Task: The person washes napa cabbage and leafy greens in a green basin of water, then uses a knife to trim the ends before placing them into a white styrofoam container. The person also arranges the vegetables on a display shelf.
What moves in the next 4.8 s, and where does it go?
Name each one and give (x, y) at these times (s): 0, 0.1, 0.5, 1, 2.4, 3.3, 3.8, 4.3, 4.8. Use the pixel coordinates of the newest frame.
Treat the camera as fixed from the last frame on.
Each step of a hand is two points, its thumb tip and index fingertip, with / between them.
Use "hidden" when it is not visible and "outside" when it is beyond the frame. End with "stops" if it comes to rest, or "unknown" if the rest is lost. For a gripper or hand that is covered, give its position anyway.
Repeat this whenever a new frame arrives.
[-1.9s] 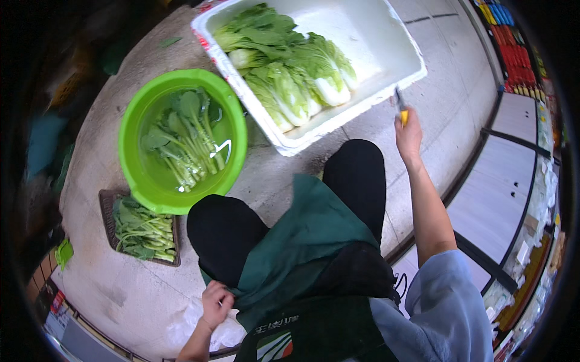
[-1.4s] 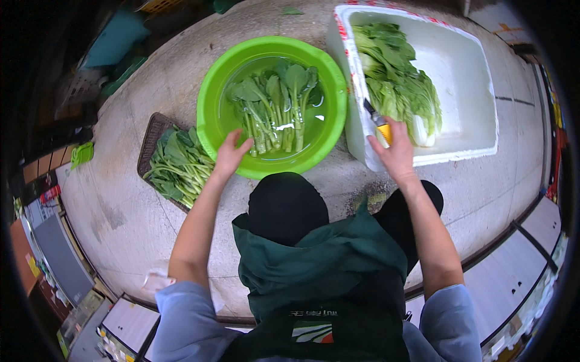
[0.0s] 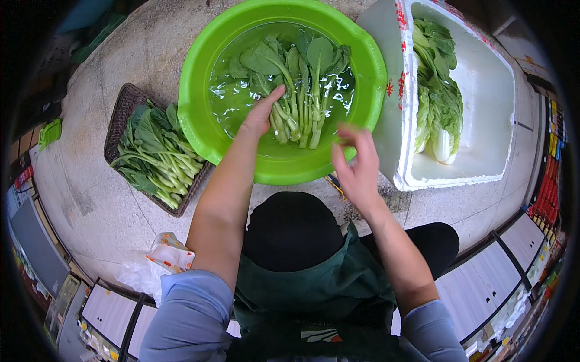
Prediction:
bunch of long-stemmed leafy greens: (295, 86) (295, 86) (302, 86) (298, 89) (328, 74) (504, 131) (497, 126) (475, 112) (470, 115)
left hand: (284, 88)/(283, 89) (291, 85)/(290, 87) (292, 91)/(290, 99) (285, 93)/(291, 93) (294, 87)/(307, 78) (417, 159)/(405, 116) (395, 160)/(399, 120) (406, 163)/(406, 121) (368, 109)/(360, 89)
right hand: (334, 146)/(344, 123) (323, 111)/(345, 95) (308, 98)/(313, 105) (292, 94)/(305, 94) (308, 121)/(313, 71) (505, 154)/(480, 115) (497, 142)/(494, 131) (453, 126)/(463, 108) (389, 102)/(399, 81)

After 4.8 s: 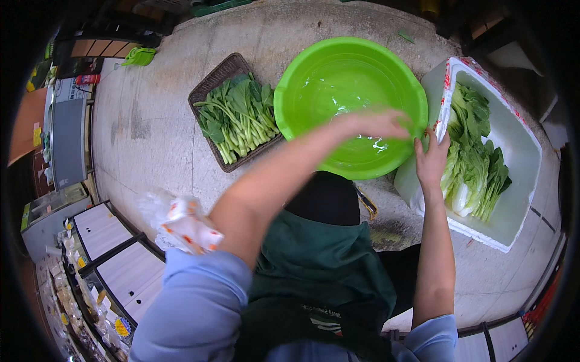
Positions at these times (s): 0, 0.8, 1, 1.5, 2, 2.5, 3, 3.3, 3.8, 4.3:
bunch of long-stemmed leafy greens: (222, 131) (222, 131) (222, 131) (224, 129) (225, 132) (223, 132) (216, 135) (206, 140) (195, 146) (327, 95)
left hand: (400, 135)/(400, 122) (227, 143)/(223, 148) (228, 140)/(218, 151) (237, 134)/(225, 140) (242, 136)/(233, 134) (233, 139)/(230, 138) (222, 143)/(227, 143) (215, 148)/(220, 148) (213, 155)/(219, 142) (337, 120)/(324, 109)
right hand: (420, 140)/(431, 126) (426, 151)/(428, 136) (425, 151)/(427, 136) (429, 153)/(431, 138) (429, 152)/(430, 137) stops

